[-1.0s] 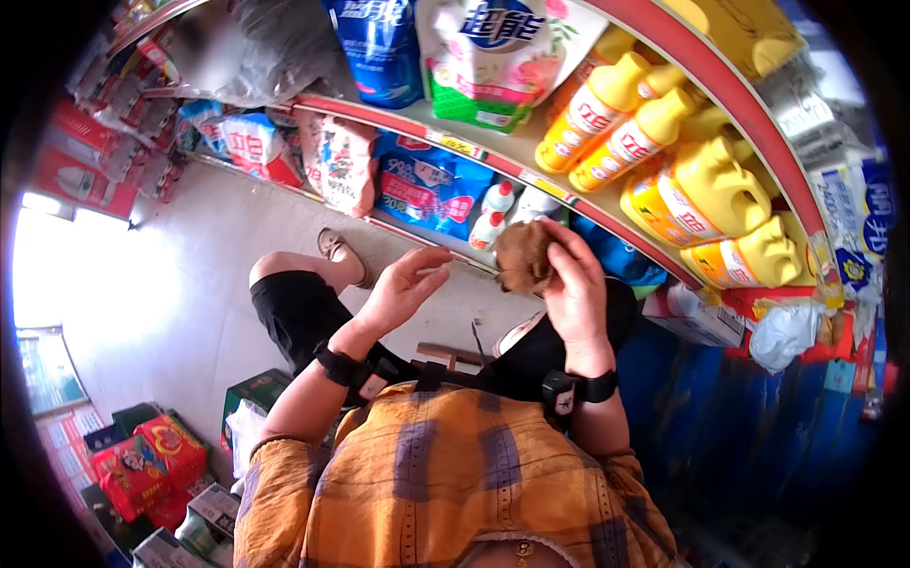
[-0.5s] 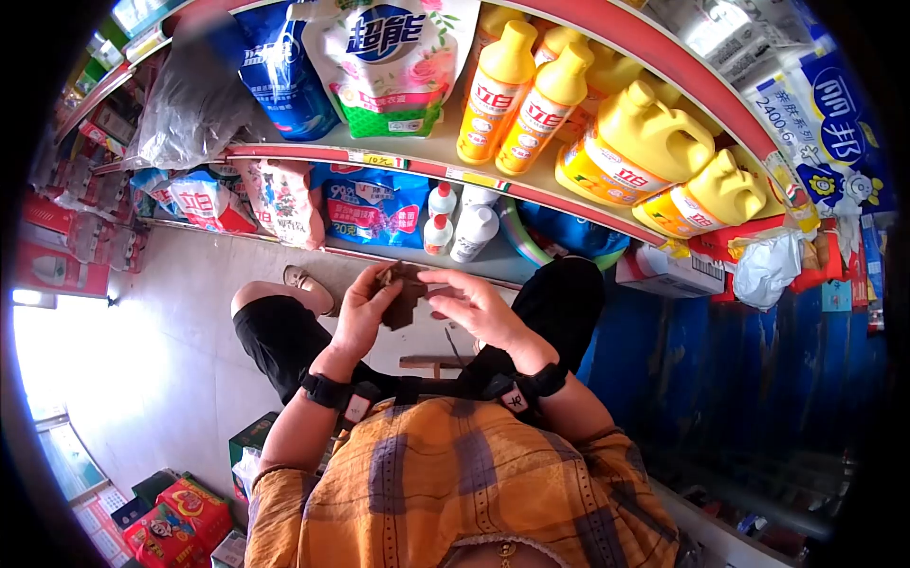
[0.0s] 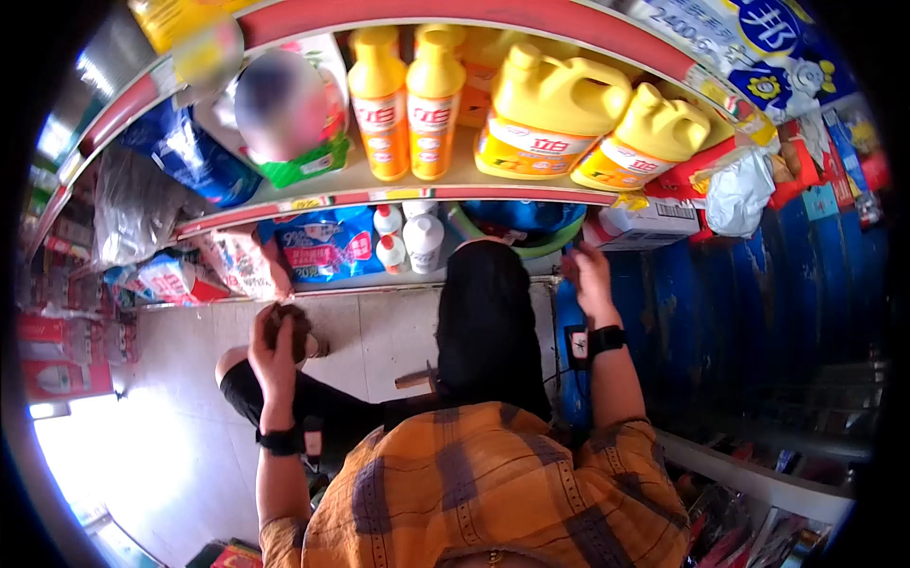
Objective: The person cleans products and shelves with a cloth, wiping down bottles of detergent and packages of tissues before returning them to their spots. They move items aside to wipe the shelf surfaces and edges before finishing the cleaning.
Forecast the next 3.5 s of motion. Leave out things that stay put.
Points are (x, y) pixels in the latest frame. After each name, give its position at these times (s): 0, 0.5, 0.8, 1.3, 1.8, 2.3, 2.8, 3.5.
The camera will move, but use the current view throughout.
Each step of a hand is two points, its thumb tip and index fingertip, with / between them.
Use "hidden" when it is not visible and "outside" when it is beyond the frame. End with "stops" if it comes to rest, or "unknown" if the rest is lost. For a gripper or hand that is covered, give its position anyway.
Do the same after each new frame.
brown cleaning cloth: (289, 329) (236, 357) (237, 360) (240, 352) (240, 350) (226, 359) (213, 373) (242, 354)
left hand: (287, 318)/(278, 302) (235, 347)/(223, 338) (238, 350)/(228, 341) (242, 347)/(230, 336) (247, 346)/(233, 334) (234, 361)/(215, 345) (219, 375)/(198, 361) (245, 362)/(230, 340)
right hand: (574, 248)/(576, 239) (523, 236)/(519, 239) (527, 240)/(522, 242) (535, 244)/(529, 245) (529, 235)/(524, 240) (515, 216)/(511, 203) (457, 289)/(446, 272) (476, 309)/(464, 293)

